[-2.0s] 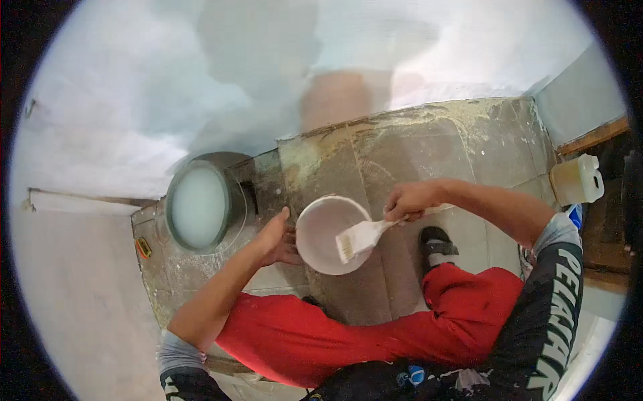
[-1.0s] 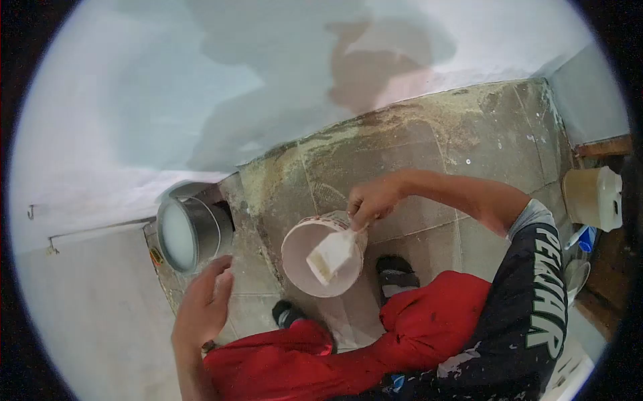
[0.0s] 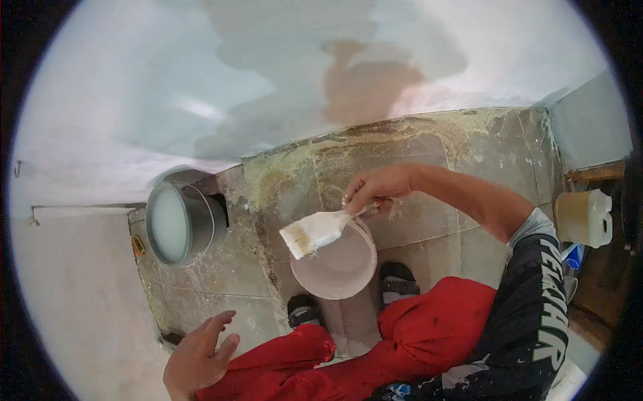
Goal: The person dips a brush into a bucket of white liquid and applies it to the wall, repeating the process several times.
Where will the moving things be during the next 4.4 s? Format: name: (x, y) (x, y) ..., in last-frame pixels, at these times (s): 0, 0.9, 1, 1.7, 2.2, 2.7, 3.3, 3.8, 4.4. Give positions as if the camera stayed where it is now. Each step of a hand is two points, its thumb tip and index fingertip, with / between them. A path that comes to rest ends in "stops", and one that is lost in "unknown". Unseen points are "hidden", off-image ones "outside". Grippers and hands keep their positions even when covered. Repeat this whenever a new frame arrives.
white paint brush: (321, 229) (420, 133) (419, 132) (418, 130) (420, 132) (433, 108) (444, 91) (408, 122) (403, 124)
left hand: (236, 335)/(228, 313) (231, 280)/(232, 266) (233, 278)/(234, 266) (237, 273)/(236, 259) (235, 276)/(235, 260) (239, 267)/(239, 251) stops
right hand: (353, 212)/(360, 218) (426, 145)/(424, 155) (424, 144)/(423, 154) (426, 143)/(424, 152) (426, 143)/(424, 154) (442, 129)/(438, 140) (456, 115)/(450, 126) (415, 135)/(414, 146) (410, 138)/(408, 149)

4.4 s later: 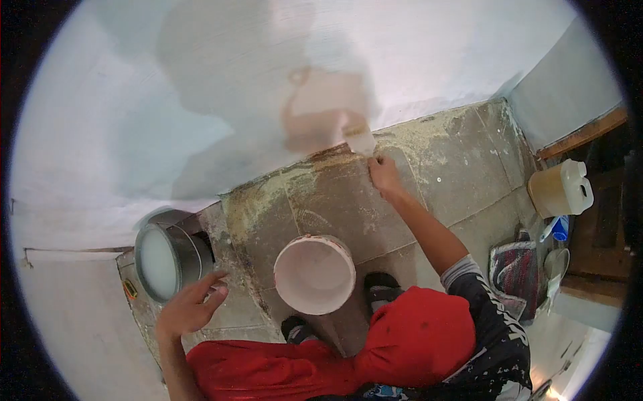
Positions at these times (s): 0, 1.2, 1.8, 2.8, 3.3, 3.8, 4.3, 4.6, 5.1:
white paint brush: (362, 142) (374, 147) (383, 145) (409, 119) (407, 127) (429, 110) (422, 125) (428, 115) (416, 137)
left hand: (225, 287)/(223, 274) (226, 288)/(224, 273) (226, 288)/(225, 273) (229, 287)/(227, 272) (233, 285)/(231, 269) stops
right hand: (370, 155)/(370, 165) (380, 153)/(382, 164) (389, 151)/(391, 162) (417, 129)/(417, 138) (416, 136)/(415, 145) (437, 119)/(437, 129) (429, 132)/(430, 142) (436, 124)/(435, 134) (424, 143)/(424, 154)

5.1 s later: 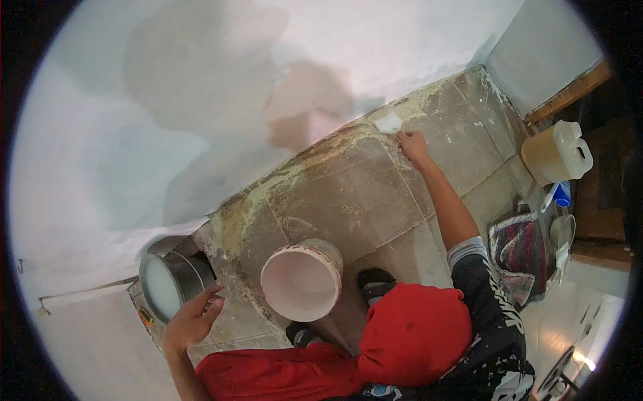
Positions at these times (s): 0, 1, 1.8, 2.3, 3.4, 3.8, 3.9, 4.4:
white paint brush: (389, 123) (378, 122) (323, 151) (287, 293) (297, 282) (296, 283) (296, 282) (286, 291)
left hand: (220, 301)/(219, 288) (216, 307)/(215, 294) (234, 319)/(232, 306) (228, 342)/(225, 339) (231, 341)/(227, 327) stops
right hand: (398, 128)/(400, 140) (386, 128)/(385, 137) (346, 147)/(356, 156) (296, 286)/(301, 270) (310, 281)/(303, 273) (309, 282)/(303, 275) (306, 281)/(299, 274) (301, 286)/(306, 277)

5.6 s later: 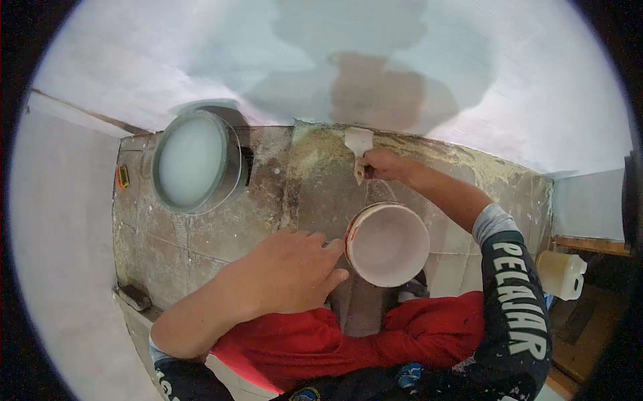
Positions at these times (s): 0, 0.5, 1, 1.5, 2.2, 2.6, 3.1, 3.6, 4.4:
white paint brush: (359, 145) (355, 141) (356, 140) (354, 142) (345, 140) (340, 145) (340, 143) (346, 140) (370, 138)
left hand: (341, 272)/(328, 252) (324, 266)/(318, 239) (326, 270)/(320, 241) (327, 272)/(319, 243) (320, 269)/(315, 242) (319, 269)/(314, 242) (320, 268)/(309, 249) (324, 273)/(312, 254) (324, 277)/(313, 256)
right hand: (355, 155)/(355, 160) (352, 151)/(350, 155) (351, 150)/(351, 155) (349, 154)/(348, 159) (341, 152)/(343, 159) (339, 157)/(341, 158) (337, 157)/(339, 158) (342, 158)/(343, 155) (365, 149)/(365, 157)

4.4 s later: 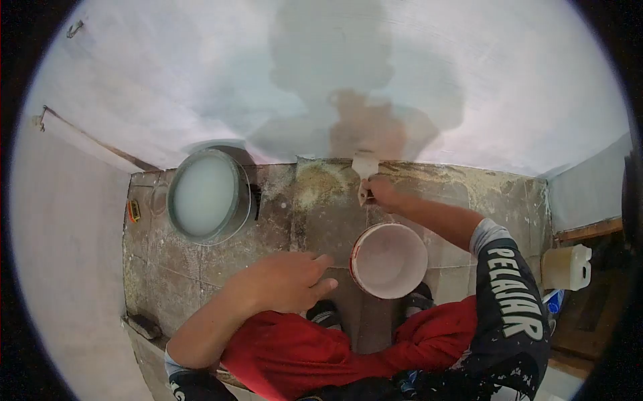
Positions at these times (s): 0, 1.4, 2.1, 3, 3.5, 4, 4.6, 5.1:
white paint brush: (365, 167) (439, 175) (435, 177) (461, 150) (525, 70) (456, 158) (396, 263) (376, 260)
left hand: (331, 281)/(320, 267) (389, 271)/(379, 249) (395, 260)/(382, 244) (390, 267)/(375, 247) (389, 264)/(377, 245) (386, 265)/(372, 251) (377, 266)/(359, 257) (378, 271)/(363, 257)
right hand: (361, 178)/(362, 185) (438, 184)/(434, 191) (438, 189)/(434, 193) (467, 159)/(468, 165) (528, 103)/(527, 114) (471, 167)/(466, 175) (418, 266)/(410, 264) (393, 267)/(393, 266)

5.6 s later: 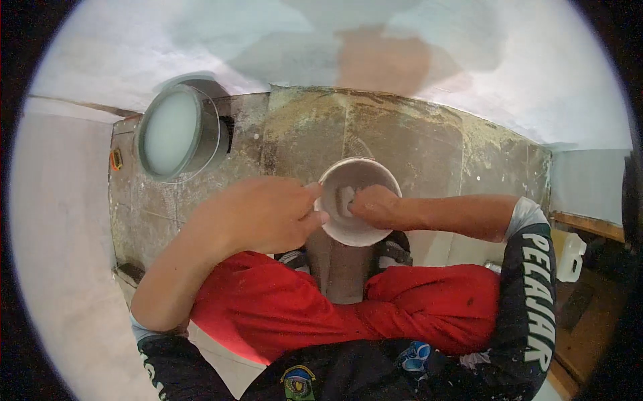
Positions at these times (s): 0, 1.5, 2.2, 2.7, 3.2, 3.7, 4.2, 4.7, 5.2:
white paint brush: (346, 200) (463, 87) (515, 2) (503, 29) (458, 88) hidden (503, 42) (447, 67) hidden
left hand: (323, 215)/(310, 191) (295, 175)/(297, 168) (279, 177)/(273, 171) (265, 185)/(256, 183) (266, 185)/(260, 178) (269, 181)/(260, 179) stops
right hand: (368, 211)/(365, 209) (478, 118)/(468, 121) (530, 45)/(515, 46) (519, 57)/(509, 62) (471, 97)/(462, 107) (576, 53)/(558, 47) (517, 62)/(505, 71) (461, 81)/(452, 92) unknown

